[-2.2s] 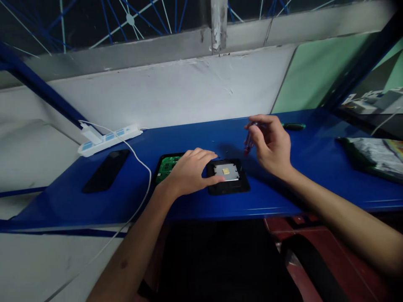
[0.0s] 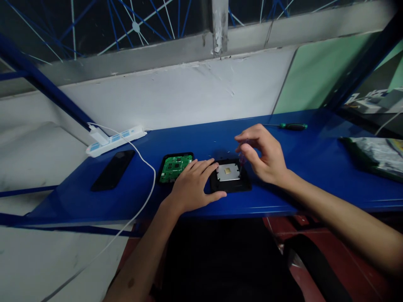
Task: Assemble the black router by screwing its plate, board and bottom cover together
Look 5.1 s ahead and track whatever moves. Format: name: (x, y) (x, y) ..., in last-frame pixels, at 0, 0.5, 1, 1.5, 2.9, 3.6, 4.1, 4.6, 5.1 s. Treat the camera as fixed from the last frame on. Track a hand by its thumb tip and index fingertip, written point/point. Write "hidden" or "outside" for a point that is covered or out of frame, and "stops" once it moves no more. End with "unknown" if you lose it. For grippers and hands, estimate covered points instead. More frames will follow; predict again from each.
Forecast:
right hand: (242, 147)/(235, 140) (245, 144)/(236, 135) (245, 144)/(234, 135) (238, 147)/(237, 142) (236, 151)/(234, 142) (236, 149)/(231, 139) (243, 149)/(233, 139) (252, 141)/(236, 138) (254, 142)/(237, 140)

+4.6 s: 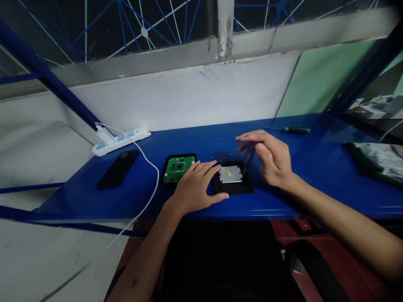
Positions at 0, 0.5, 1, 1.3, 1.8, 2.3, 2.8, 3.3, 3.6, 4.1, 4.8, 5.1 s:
small screwdriver with clear purple and red handle: (249, 158) (248, 159) (245, 160) (246, 160) (247, 157) (246, 153) (234, 148) (247, 146) (226, 150) (219, 158) stops
left hand: (228, 196)/(222, 168) (228, 196)/(222, 167) (228, 196)/(221, 168) (228, 196)/(221, 168) (228, 196)/(221, 168) (229, 197)/(222, 168) (234, 183)/(226, 161) (227, 180)/(221, 160) (226, 196)/(218, 167) (229, 197)/(221, 166) (229, 197)/(222, 169) (228, 197)/(222, 170)
right hand: (256, 145)/(240, 141) (257, 145)/(241, 143) (241, 152)/(239, 139) (244, 150)/(238, 141) (253, 145)/(241, 141) (255, 137)/(251, 131) (245, 138)/(245, 135) (256, 129)/(259, 123) (224, 136)/(227, 127) (216, 144)/(218, 135) (218, 145)/(217, 138) (216, 144)/(216, 137)

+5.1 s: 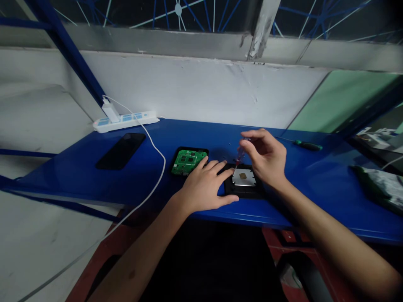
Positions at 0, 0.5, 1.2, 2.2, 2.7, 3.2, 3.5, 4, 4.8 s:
right hand: (242, 142)/(242, 135) (239, 150)/(242, 142) (239, 150)/(240, 141) (249, 143)/(239, 137) (241, 146)/(241, 133) (244, 146)/(242, 137) (250, 145)/(241, 139) (240, 148)/(240, 140) (251, 144)/(242, 137)

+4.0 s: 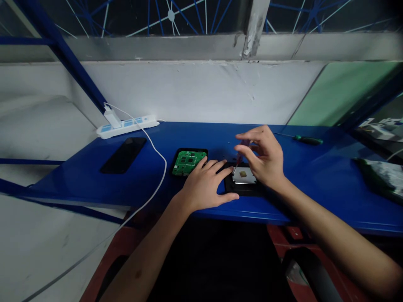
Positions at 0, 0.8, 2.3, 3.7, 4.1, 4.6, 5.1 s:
small screwdriver with clear purple and red handle: (239, 159) (240, 159) (240, 161) (255, 140) (252, 141) (270, 137) (265, 161)
left hand: (239, 197)/(234, 169) (239, 196)/(234, 169) (240, 197)/(234, 169) (238, 199)/(234, 169) (244, 179)/(238, 159) (240, 166)/(234, 159) (236, 200)/(228, 165)
right hand: (237, 147)/(236, 139) (247, 142)/(238, 136) (240, 147)/(236, 137) (269, 124)/(267, 118) (263, 128)/(261, 126) (282, 117)/(278, 114) (256, 150)/(253, 145)

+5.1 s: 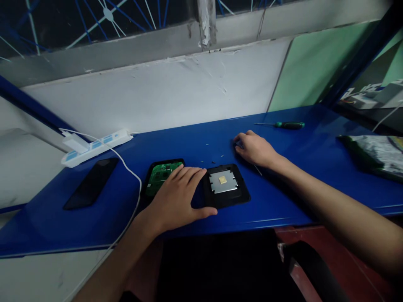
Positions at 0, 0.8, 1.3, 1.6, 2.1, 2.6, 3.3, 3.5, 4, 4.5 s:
small screwdriver with clear purple and red handle: (248, 158) (240, 162) stops
silver metal plate with yellow pad: (223, 181) (222, 181) (223, 180) (222, 174) (223, 166) (221, 164) (219, 165) (218, 165) (220, 168) (223, 167)
left hand: (217, 213)/(207, 172) (212, 211)/(206, 174) (214, 211)/(208, 173) (213, 209)/(204, 172) (223, 179)/(216, 156) (221, 177)/(215, 156) (218, 176)/(213, 156) (218, 176)/(212, 156) (223, 176)/(218, 160) (233, 183)/(224, 155)
right hand: (237, 147)/(235, 141) (234, 202)/(225, 172) (232, 193)/(224, 172) (231, 187)/(225, 166) (232, 180)/(225, 155) (229, 180)/(223, 152) (228, 178)/(223, 152) (228, 178)/(223, 153) (227, 187)/(223, 158) (224, 192)/(217, 156)

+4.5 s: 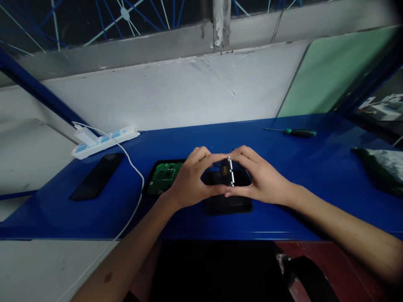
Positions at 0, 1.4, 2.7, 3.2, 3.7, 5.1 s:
silver metal plate with yellow pad: (227, 172) (223, 169) (227, 171) (230, 174) (223, 170) (225, 184)
left hand: (236, 190)/(230, 159) (220, 180)/(216, 160) (234, 182)/(225, 160) (238, 195)/(231, 162) (227, 185)/(221, 159) (226, 197)/(218, 178)
right hand: (227, 198)/(222, 160) (231, 184)/(228, 158) (229, 197)/(226, 153) (225, 194)/(223, 166) (229, 185)/(226, 159) (237, 162)/(236, 151)

